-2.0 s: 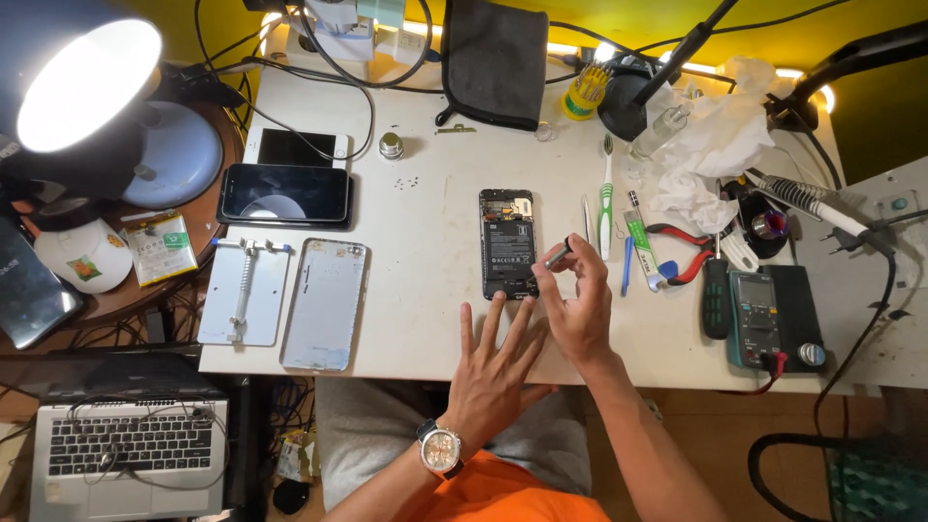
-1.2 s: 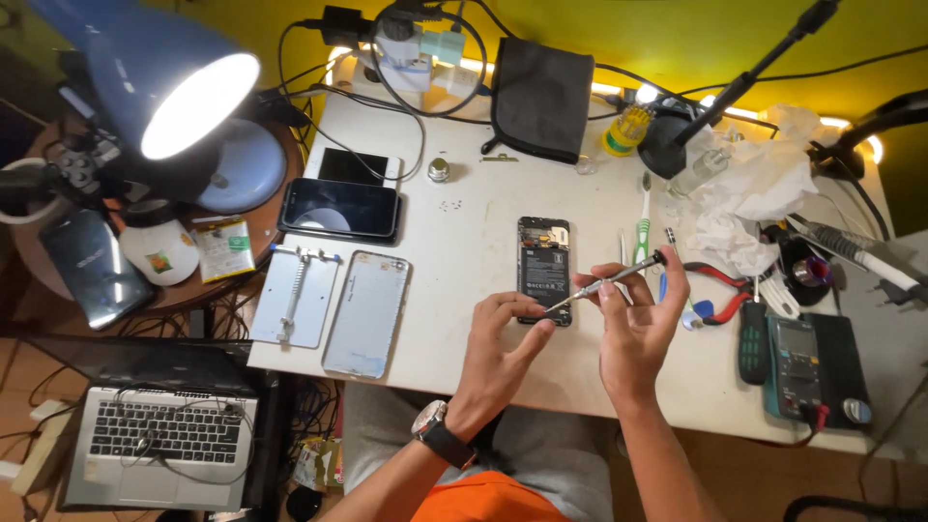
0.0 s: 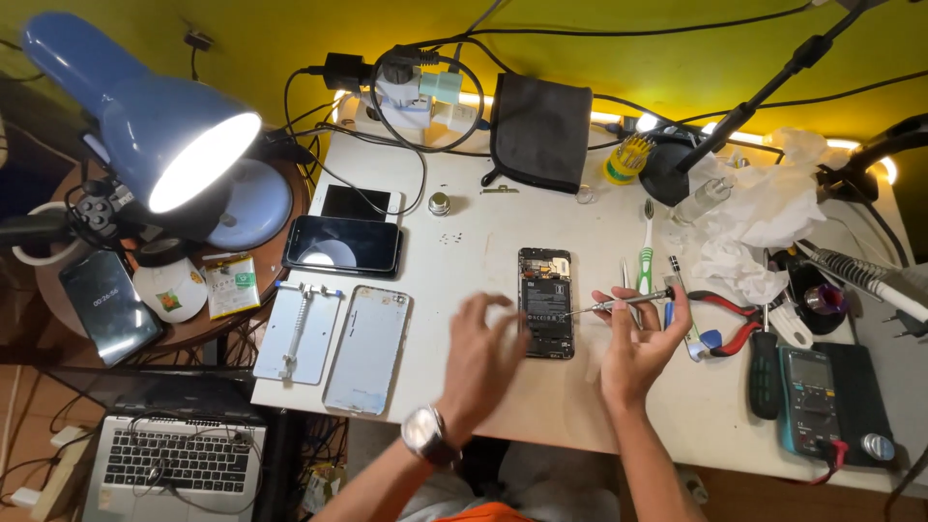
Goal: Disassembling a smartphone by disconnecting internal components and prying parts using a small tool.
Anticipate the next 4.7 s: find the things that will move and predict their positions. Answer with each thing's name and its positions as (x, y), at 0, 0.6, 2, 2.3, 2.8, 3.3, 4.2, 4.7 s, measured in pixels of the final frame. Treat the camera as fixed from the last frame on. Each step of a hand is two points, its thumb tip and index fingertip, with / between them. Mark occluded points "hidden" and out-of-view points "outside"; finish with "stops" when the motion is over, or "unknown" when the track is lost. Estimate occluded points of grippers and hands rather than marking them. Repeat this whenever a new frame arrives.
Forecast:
small silver precision screwdriver: (624, 302) (575, 332) (555, 337) (557, 334) (558, 327) (558, 330) (604, 322) (606, 310)
left hand: (523, 334)/(524, 320) (602, 441)/(576, 373) (582, 448)/(573, 378) (584, 448)/(576, 378) (585, 450)/(574, 379) (583, 454)/(573, 379) (563, 400)/(547, 368) (507, 315)/(505, 315)
right hand: (621, 306)/(680, 288) (567, 341)/(601, 318) (544, 345)/(570, 327) (545, 342)/(572, 320) (549, 341)/(574, 309) (556, 345)/(575, 310) (606, 329)/(660, 293) (604, 315)/(668, 288)

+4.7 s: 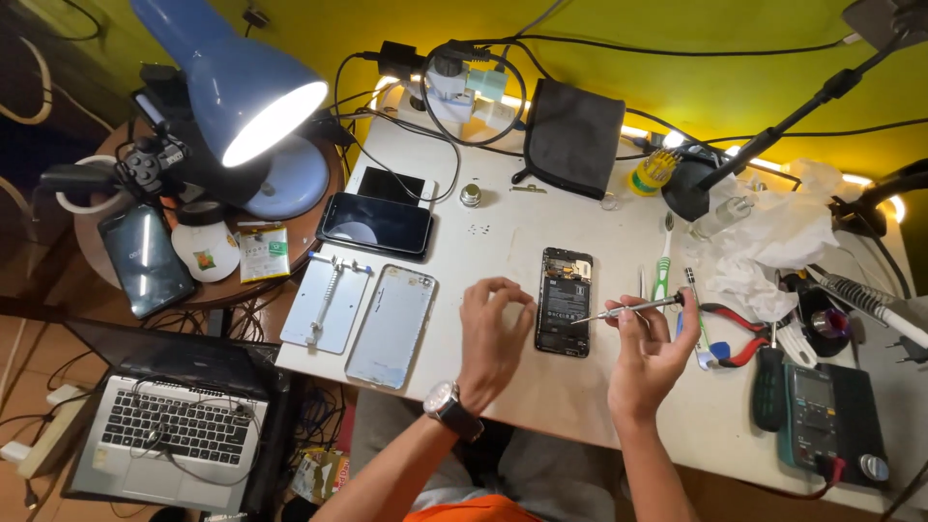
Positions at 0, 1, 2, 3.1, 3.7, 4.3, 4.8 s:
small silver precision screwdriver: (628, 309) (639, 310) (567, 321) (558, 317) (559, 314) (562, 312) (567, 312)
left hand: (531, 305)/(529, 306) (590, 397)/(590, 375) (603, 422)/(597, 370) (602, 415)/(592, 366) (599, 419)/(591, 368) (596, 416)/(593, 370) (588, 416)/(591, 368)
right hand: (626, 313)/(690, 293) (640, 313)/(693, 299) (563, 330)/(590, 308) (559, 329)/(569, 300) (559, 327)/(572, 295) (561, 324)/(576, 290) (560, 324)/(585, 290)

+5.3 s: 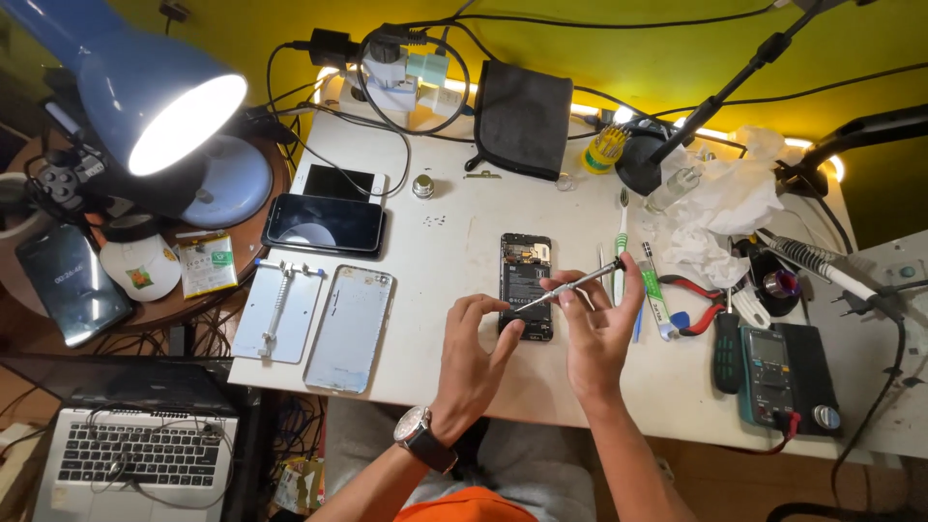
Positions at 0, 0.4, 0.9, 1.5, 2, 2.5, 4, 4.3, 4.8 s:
small silver precision screwdriver: (566, 287) (607, 288) (622, 291) (587, 325) (589, 323) (577, 326) (565, 268) (567, 267) (592, 261)
opened smartphone with exposed battery: (525, 286) (525, 286) (525, 286) (525, 286) (525, 286) (530, 286) (523, 246) stops
left hand: (516, 322)/(508, 309) (454, 250)/(456, 249) (475, 266)/(476, 258) (565, 407)/(547, 360) (566, 406)/(550, 361) (578, 414)/(551, 358) (567, 365)/(549, 319) stops
right hand: (569, 295)/(618, 255) (599, 297)/(661, 272) (613, 297)/(676, 282) (576, 333)/(615, 319) (577, 330)/(615, 315) (563, 327)/(588, 318) (545, 277)/(587, 244) (556, 273)/(590, 246) (585, 270)/(637, 239)

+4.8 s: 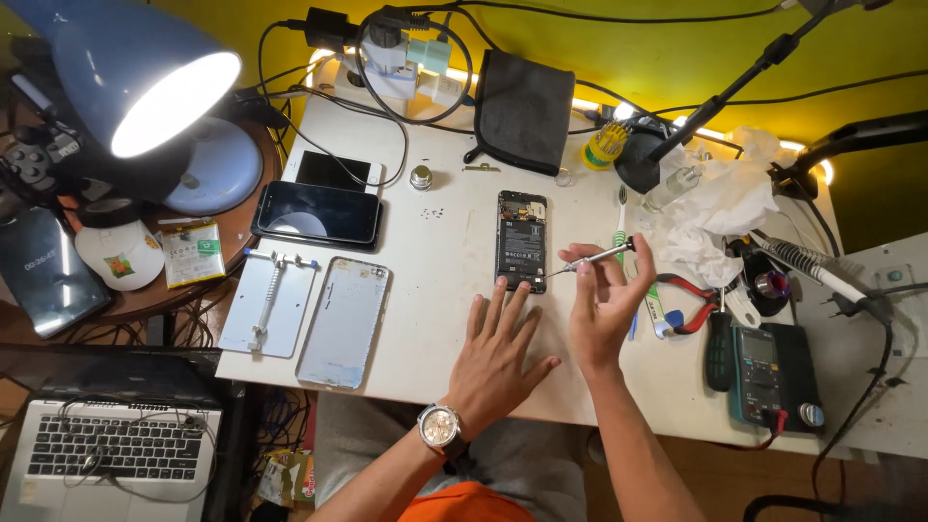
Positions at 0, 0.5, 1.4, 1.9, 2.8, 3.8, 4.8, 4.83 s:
small silver precision screwdriver: (593, 258) (559, 252) (605, 271) (589, 280) (542, 265) (532, 264) (519, 265) (518, 267)
left hand: (559, 358)/(539, 315) (510, 285)/(506, 284) (477, 279)/(476, 263) (543, 348)/(523, 310) (554, 358)/(541, 307) stops
right hand: (586, 266)/(640, 236) (560, 257)/(622, 219) (601, 277)/(659, 262) (573, 284)/(624, 269) (532, 273)/(572, 245) (524, 272)/(560, 244) (526, 270)/(541, 240) (519, 271)/(541, 240)

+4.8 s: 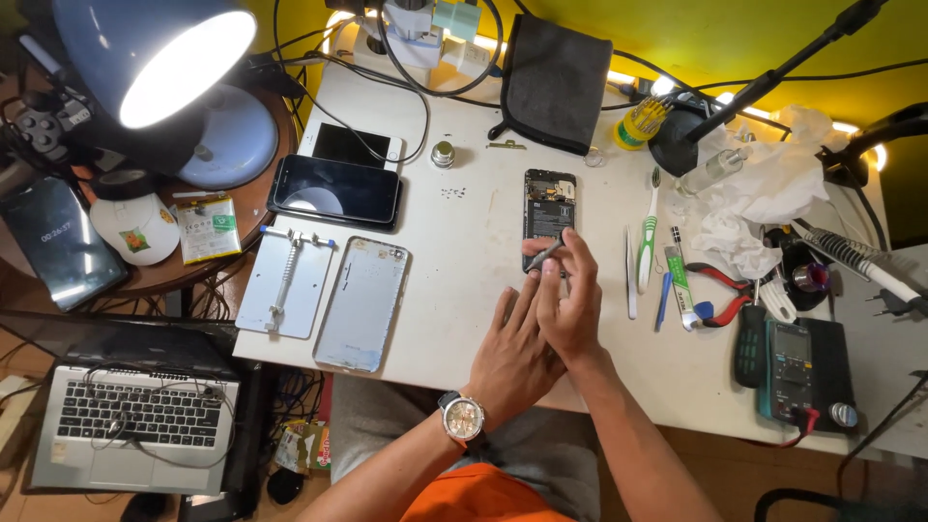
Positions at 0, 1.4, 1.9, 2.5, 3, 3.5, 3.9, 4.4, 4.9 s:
small silver precision screwdriver: (545, 255) (560, 253) (567, 253) (604, 255) (625, 249) (628, 250) (601, 270) (585, 265) (579, 265)
left hand: (573, 352)/(566, 296) (580, 358)/(571, 301) (581, 356)/(570, 297) (550, 282)/(541, 276) (434, 201)/(436, 195) (501, 263)/(506, 255) (555, 334)/(552, 312) (557, 335)/(552, 305) (558, 332)/(552, 301)
right hand: (547, 259)/(572, 228) (553, 264)/(571, 234) (562, 260)/(593, 231) (604, 259)/(666, 228) (622, 253)/(679, 235) (623, 255)/(684, 239) (588, 272)/(634, 255) (577, 269)/(620, 251) (561, 267)/(600, 249)

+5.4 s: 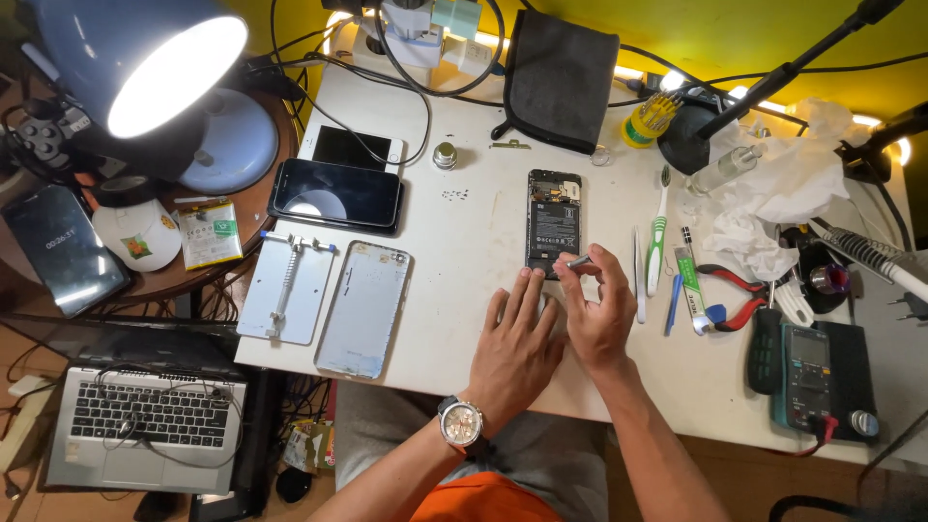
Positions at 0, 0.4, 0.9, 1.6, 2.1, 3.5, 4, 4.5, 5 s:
small silver precision screwdriver: (576, 262) (579, 256) (576, 262) (581, 255) (575, 255) (604, 257) (626, 256) stops
left hand: (564, 336)/(554, 303) (564, 337)/(554, 304) (564, 338)/(557, 302) (566, 340)/(555, 308) (566, 342)/(555, 308) (546, 289)/(537, 280) (433, 206)/(434, 201) (462, 191)/(465, 187) (542, 314)/(545, 291)
right hand: (560, 268)/(593, 247) (573, 268)/(603, 240) (556, 270)/(598, 242) (570, 264)/(602, 234) (564, 268)/(596, 230) (601, 264)/(671, 223) (624, 261)/(682, 242) stops

